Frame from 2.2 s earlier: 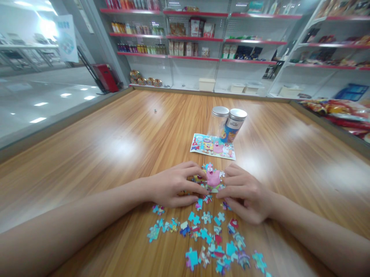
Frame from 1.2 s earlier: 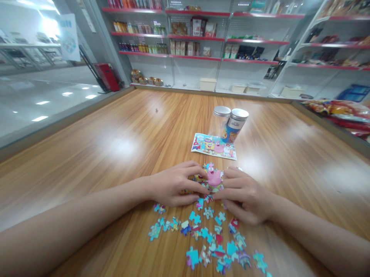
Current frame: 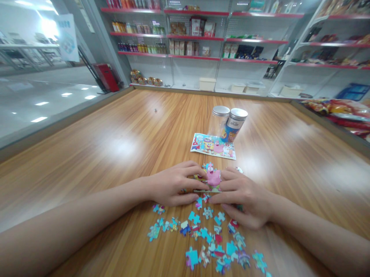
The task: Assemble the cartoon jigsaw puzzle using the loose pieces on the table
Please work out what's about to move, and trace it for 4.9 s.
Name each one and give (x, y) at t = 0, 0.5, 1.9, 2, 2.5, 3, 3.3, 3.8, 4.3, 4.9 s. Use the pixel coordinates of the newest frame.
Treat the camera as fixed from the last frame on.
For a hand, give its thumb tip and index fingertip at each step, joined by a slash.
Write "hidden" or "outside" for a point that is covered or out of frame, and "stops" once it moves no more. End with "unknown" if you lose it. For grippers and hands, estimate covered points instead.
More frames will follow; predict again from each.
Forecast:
left hand: (198, 199)/(212, 193) (195, 183)/(207, 181) (199, 186)/(203, 179) (199, 187)/(203, 179) (197, 191)/(204, 188) (197, 190)/(203, 188) (197, 190)/(203, 188) (194, 188)/(203, 188) (191, 184)/(203, 187) (191, 184)/(199, 188)
right hand: (226, 206)/(210, 206) (225, 191)/(217, 192) (224, 194)/(213, 195) (224, 194)/(212, 195) (223, 193)/(213, 194) (223, 193)/(212, 194) (223, 193)/(216, 196) (224, 193)/(218, 197) (225, 193)/(221, 197) (225, 192)/(221, 196)

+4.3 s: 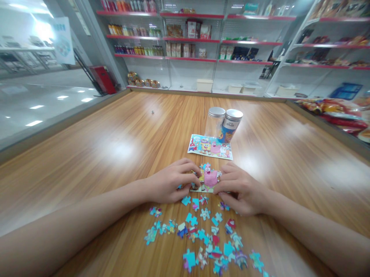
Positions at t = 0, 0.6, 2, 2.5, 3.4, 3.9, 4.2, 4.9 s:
left hand: (189, 186)/(201, 188) (189, 186)/(197, 190) (188, 186)/(197, 190) (188, 185)/(196, 190) (189, 185)/(197, 189) (189, 185)/(197, 190) (188, 184)/(202, 182) (193, 181)/(200, 173)
right hand: (222, 193)/(218, 198) (222, 193)/(218, 197) (224, 188)/(219, 192) (225, 197)/(212, 199) (225, 207)/(212, 210) (225, 207)/(205, 204) (225, 206)/(211, 206) (221, 200)/(211, 201)

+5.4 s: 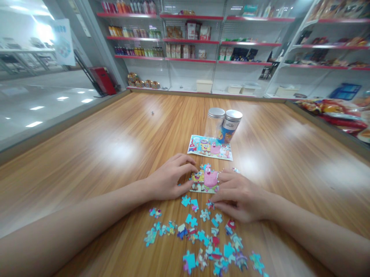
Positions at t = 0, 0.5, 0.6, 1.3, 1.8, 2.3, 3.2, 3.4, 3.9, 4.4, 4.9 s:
right hand: (218, 203)/(215, 206) (215, 201)/(216, 202) (214, 202)/(215, 202) (216, 202)/(215, 204) (216, 203)/(216, 204) (215, 201)/(220, 204) (216, 201)/(212, 203) (215, 202)/(217, 205) (215, 201)/(211, 201) (218, 200)/(215, 202) (216, 201)/(212, 199)

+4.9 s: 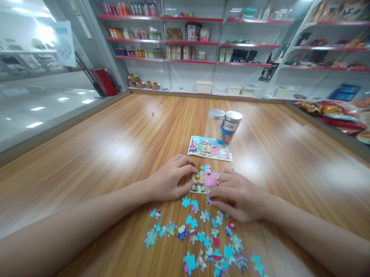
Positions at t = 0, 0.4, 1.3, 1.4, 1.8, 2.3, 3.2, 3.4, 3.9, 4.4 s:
left hand: (192, 183)/(200, 175) (192, 182)/(199, 175) (192, 183)/(200, 175) (192, 183)/(200, 175) (193, 183)/(200, 175) (193, 183)/(200, 175) (192, 182)/(200, 175) (192, 180)/(199, 175) (193, 175)/(199, 169) (171, 194)/(176, 187)
right hand: (216, 202)/(212, 200) (216, 202)/(213, 202) (217, 202)/(213, 201) (217, 202)/(213, 201) (217, 202)/(213, 201) (214, 202)/(213, 201) (217, 199)/(213, 201) (218, 196)/(214, 199) (221, 184)/(217, 186) (235, 211)/(230, 213)

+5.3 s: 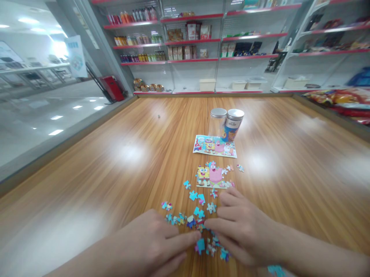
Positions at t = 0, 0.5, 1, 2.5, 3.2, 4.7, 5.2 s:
turquoise and yellow jigsaw piece: (182, 219) (182, 219) (181, 219) (210, 163) (210, 165) (210, 165) (211, 161)
left hand: (182, 253)/(201, 245) (181, 238)/(195, 235) (178, 222)/(181, 216) (211, 166)/(204, 170) (209, 164)/(205, 171) (207, 164)/(203, 170) (205, 161)/(208, 162)
right hand: (219, 229)/(211, 231) (216, 235)/(215, 236) (228, 232)/(220, 234) (213, 163)/(213, 167) stops

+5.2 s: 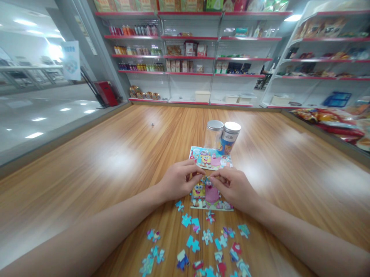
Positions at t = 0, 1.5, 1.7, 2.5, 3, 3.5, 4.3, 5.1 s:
turquoise and yellow jigsaw piece: (208, 175) (217, 172) (223, 175) (227, 180) (226, 181) (225, 179) (223, 177) (218, 183)
left hand: (201, 175)/(204, 176) (208, 204)/(216, 175) (207, 208)/(214, 183) (206, 208)/(213, 185) (206, 206)/(213, 191) (206, 206)/(213, 190) (203, 185)/(208, 179) (205, 200)/(211, 185)
right hand: (212, 178)/(211, 181) (220, 172)/(217, 170) (223, 172)/(221, 172) (226, 175)/(222, 175) (225, 174)/(221, 175) (224, 175)/(220, 176) (226, 171)/(219, 171) (221, 179)/(219, 178)

